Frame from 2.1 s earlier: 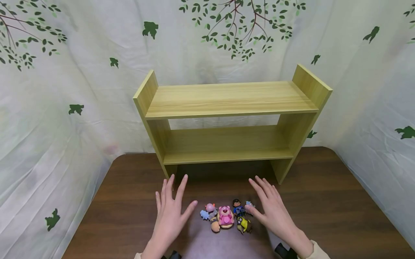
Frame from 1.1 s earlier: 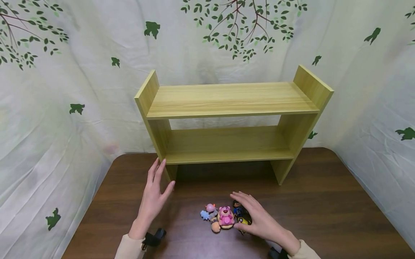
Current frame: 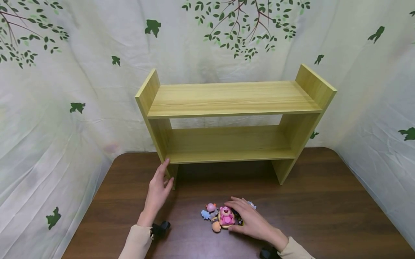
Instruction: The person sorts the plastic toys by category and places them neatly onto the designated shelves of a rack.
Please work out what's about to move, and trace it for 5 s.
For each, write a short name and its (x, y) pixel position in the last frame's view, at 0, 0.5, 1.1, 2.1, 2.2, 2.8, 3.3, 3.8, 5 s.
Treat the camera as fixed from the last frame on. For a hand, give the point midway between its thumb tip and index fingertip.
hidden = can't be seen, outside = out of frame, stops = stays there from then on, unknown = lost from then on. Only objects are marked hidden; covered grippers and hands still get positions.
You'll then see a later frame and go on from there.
pink bear toy: (226, 217) (227, 217) (228, 208) (225, 195) (225, 192) (218, 180) (208, 169) (203, 160) (189, 151)
right hand: (220, 215) (221, 214) (222, 206) (220, 193) (219, 191) (213, 179) (203, 167) (198, 157) (184, 147)

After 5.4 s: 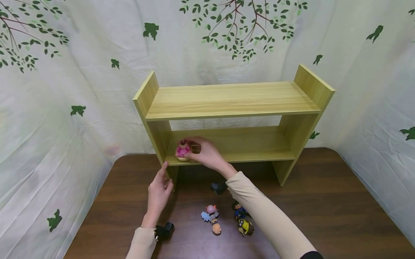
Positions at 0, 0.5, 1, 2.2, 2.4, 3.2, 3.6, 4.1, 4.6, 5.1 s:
right hand: (178, 148) (177, 147) (178, 147) (201, 151) (205, 152) (218, 167) (223, 176) (227, 185) (232, 193) (232, 203)

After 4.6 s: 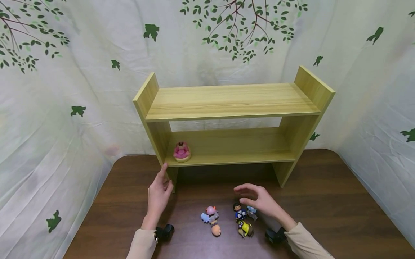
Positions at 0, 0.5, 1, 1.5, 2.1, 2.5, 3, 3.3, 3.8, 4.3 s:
black-haired figurine in blue: (239, 212) (239, 212) (238, 212) (237, 211) (235, 205) (234, 199) (233, 192) (231, 188) (227, 179) (223, 169)
right hand: (232, 195) (232, 204) (232, 210) (231, 209) (227, 202) (227, 196) (226, 189) (224, 186) (221, 177) (218, 168)

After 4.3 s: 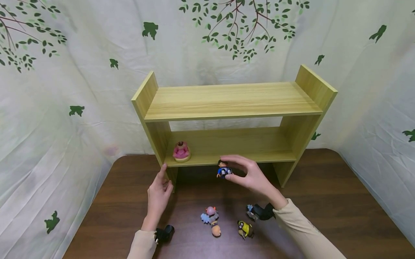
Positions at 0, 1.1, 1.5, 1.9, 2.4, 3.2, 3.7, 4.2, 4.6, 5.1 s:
black-haired figurine in blue: (224, 170) (216, 157) (214, 154) (212, 152) stops
right hand: (218, 168) (210, 154) (208, 152) (206, 149) (203, 149) (203, 149) (210, 150) (218, 155) (223, 160) (229, 167)

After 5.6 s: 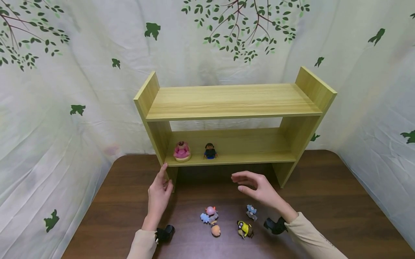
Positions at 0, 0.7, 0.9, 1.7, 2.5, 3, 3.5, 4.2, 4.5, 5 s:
yellow minion toy: (244, 229) (244, 229) (244, 229) (243, 229) (240, 223) (238, 214) (238, 208) (237, 197) (237, 191) (236, 184)
right hand: (230, 181) (230, 202) (231, 209) (234, 226) (231, 219) (231, 211) (232, 204) (230, 193) (232, 188) (231, 181)

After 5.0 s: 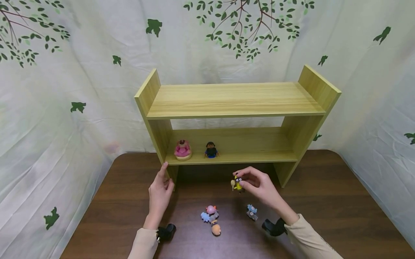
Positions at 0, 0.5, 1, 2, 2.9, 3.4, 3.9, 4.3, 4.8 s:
yellow minion toy: (237, 183) (237, 176) (237, 166) (236, 151) (236, 147) stops
right hand: (233, 180) (233, 173) (233, 165) (232, 148) (230, 143) stops

